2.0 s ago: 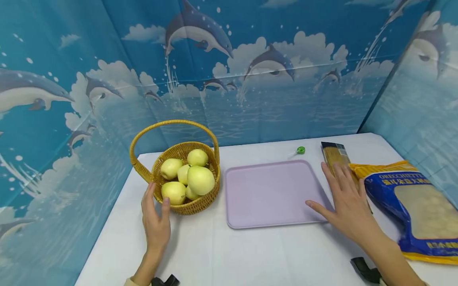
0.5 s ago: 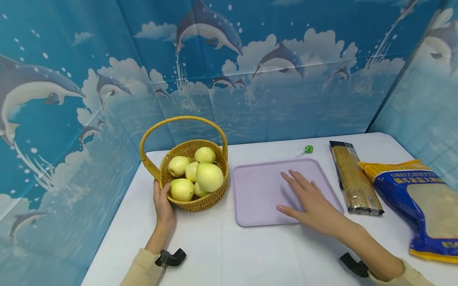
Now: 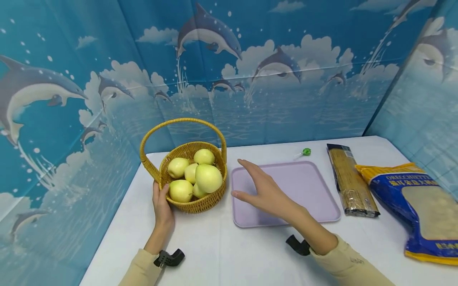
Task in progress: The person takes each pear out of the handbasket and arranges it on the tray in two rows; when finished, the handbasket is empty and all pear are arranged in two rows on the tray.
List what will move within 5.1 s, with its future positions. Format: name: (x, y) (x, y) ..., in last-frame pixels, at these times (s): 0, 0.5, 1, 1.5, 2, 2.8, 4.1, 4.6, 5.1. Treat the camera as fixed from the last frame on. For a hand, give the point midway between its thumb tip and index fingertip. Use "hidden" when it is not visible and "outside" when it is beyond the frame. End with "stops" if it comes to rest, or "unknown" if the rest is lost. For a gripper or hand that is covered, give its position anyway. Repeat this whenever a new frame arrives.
pale yellow pear: (209, 178) (208, 178) (209, 178) (222, 163) (240, 158) (239, 174) stops
right hand: (242, 176) (215, 176) (214, 177) (228, 162) (247, 157) (247, 171) (220, 174) (208, 171) (206, 181)

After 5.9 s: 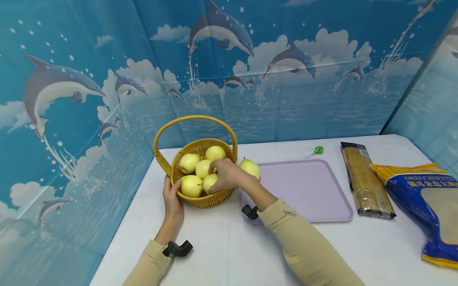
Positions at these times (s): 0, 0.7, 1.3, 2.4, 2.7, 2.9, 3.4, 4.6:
pale yellow pear: (212, 184) (213, 175) (253, 165) (285, 168) (285, 167) (286, 167) (287, 167) (277, 168)
right hand: (216, 184) (218, 172) (258, 161) (294, 161) (294, 160) (295, 158) (293, 161) (288, 151)

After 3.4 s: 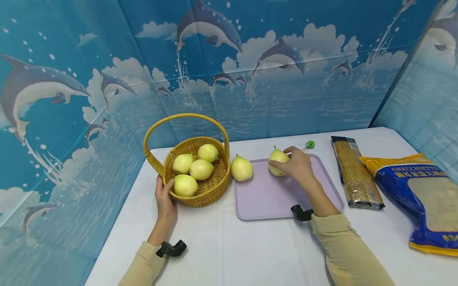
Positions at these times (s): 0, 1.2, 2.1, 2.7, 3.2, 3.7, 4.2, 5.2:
pale yellow pear: (278, 163) (269, 164) stops
pale yellow pear: (185, 186) (185, 186) (185, 186) (185, 186) (185, 186) (182, 185) (181, 184) (189, 175)
right hand: (285, 157) (279, 147) (241, 160) (206, 172) (191, 180) (188, 182) (187, 183) (194, 173)

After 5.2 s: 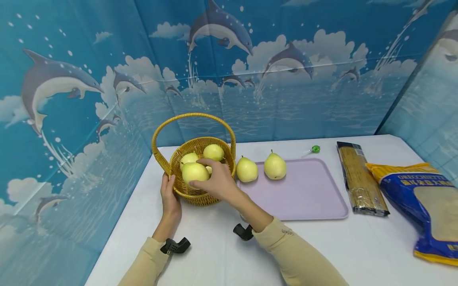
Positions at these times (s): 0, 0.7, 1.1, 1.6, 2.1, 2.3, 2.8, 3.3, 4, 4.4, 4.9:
pale yellow pear: (195, 174) (237, 167) (267, 150) (300, 152) (311, 162) stops
right hand: (201, 171) (243, 163) (274, 147) (308, 148) (320, 158) (322, 159) (321, 156) (309, 147) (269, 156) (248, 165) (220, 167)

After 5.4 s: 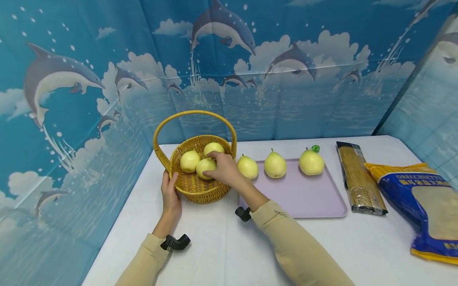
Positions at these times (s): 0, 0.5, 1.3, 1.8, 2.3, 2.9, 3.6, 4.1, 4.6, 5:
pale yellow pear: (206, 168) (205, 169) (205, 168) (220, 170) (250, 183) (251, 191) stops
right hand: (212, 164) (210, 166) (212, 167) (226, 169) (256, 181) (257, 187) (261, 191) (261, 184) (252, 175) (228, 163)

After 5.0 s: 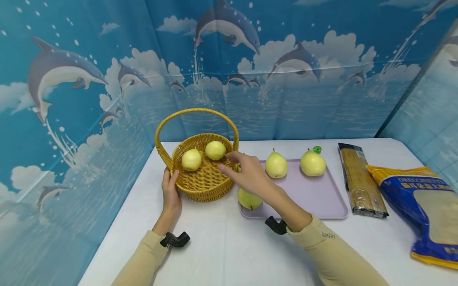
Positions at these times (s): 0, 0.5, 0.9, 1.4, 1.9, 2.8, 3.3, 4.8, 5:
pale yellow pear: (191, 160) (191, 160) (191, 160) (190, 160) (187, 163) (189, 166) (204, 164) (286, 192) (286, 195)
right hand: (230, 162) (213, 152) (206, 149) (201, 152) (197, 157) (195, 162) (210, 159) (293, 189) (294, 191)

